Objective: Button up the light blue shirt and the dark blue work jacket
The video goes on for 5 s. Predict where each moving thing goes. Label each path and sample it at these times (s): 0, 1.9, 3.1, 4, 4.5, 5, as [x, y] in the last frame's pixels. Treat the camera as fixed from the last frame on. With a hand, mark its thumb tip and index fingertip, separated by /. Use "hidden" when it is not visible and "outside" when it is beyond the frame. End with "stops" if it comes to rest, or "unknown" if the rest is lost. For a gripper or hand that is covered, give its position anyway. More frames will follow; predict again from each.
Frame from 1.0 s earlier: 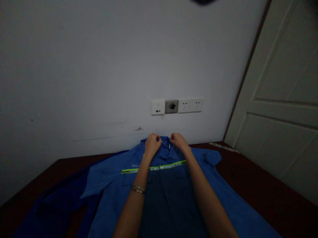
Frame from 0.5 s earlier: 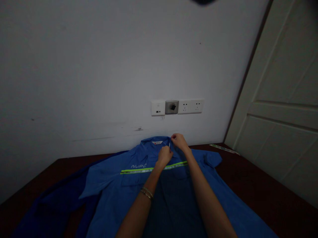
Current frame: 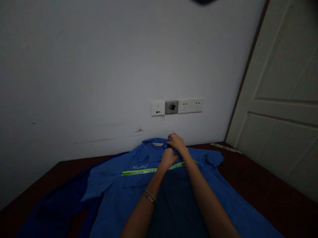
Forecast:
left hand: [175, 157]/[175, 156] [145, 146]/[145, 143] [145, 144]/[145, 142] [157, 159]/[157, 161] [155, 157]/[156, 155] [159, 155]/[158, 152]
right hand: [167, 142]/[169, 138] [168, 142]/[169, 140] [170, 140]/[172, 137] [168, 159]/[165, 154] [169, 156]/[167, 152] [168, 157]/[168, 155]

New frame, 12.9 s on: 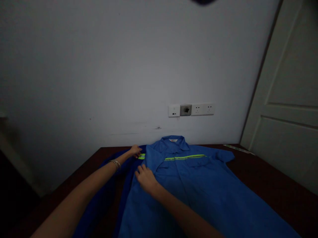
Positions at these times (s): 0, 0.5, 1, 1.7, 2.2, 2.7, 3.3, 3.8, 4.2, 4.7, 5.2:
light blue short-sleeved shirt: [183, 188] [181, 184] [180, 182] [184, 183] [188, 181] [189, 182] [193, 182] [193, 183] [185, 185] [185, 187] [186, 188]
left hand: [142, 150]/[142, 152] [149, 147]/[147, 150] [150, 148]/[148, 149] [182, 137]/[180, 142] [208, 144]/[207, 146] [222, 150]/[223, 148] [220, 133]/[221, 134] unknown
right hand: [139, 176]/[137, 174] [136, 171]/[136, 171] [135, 175]/[136, 175] [215, 152]/[214, 149] [225, 156]/[225, 156] [234, 163]/[237, 164] [234, 155]/[236, 157] [227, 153]/[226, 150] [215, 166]/[208, 162] [218, 181]/[208, 176] [220, 184]/[210, 179]

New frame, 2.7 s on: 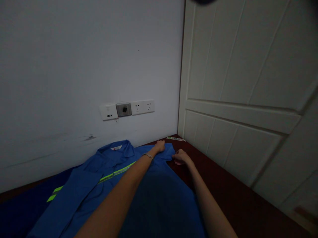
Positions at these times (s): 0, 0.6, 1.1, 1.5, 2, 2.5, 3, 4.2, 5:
light blue short-sleeved shirt: [134, 197] [136, 197] [129, 206] [122, 212] [121, 216] [121, 218] [119, 220] [126, 207] [121, 213]
left hand: [164, 147]/[165, 144] [160, 131]/[161, 132] unknown
right hand: [172, 158]/[173, 158] [171, 150]/[172, 152] [163, 152]/[162, 150] [153, 171]/[147, 169] [155, 189]/[147, 187] [157, 192]/[149, 189] [158, 191]/[148, 186] [163, 167]/[164, 171] [164, 169]/[164, 172]

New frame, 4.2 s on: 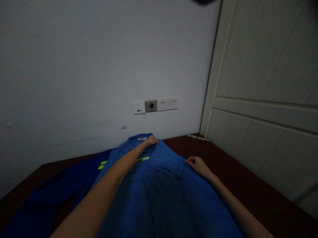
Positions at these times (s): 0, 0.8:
left hand: [158, 143]/[157, 144] [151, 157]/[148, 155]

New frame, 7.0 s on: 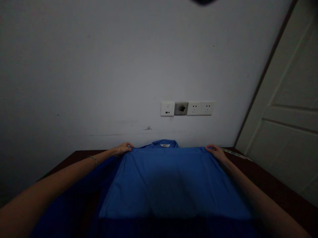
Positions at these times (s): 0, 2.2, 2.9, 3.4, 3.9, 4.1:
light blue short-sleeved shirt: [171, 180] [170, 181] [169, 182] [169, 181] [173, 174] [178, 171]
left hand: [132, 151]/[133, 149] [128, 166]/[126, 166] [139, 160]/[141, 152] [138, 157]/[140, 153] [135, 147]/[135, 144] [134, 140]/[135, 138]

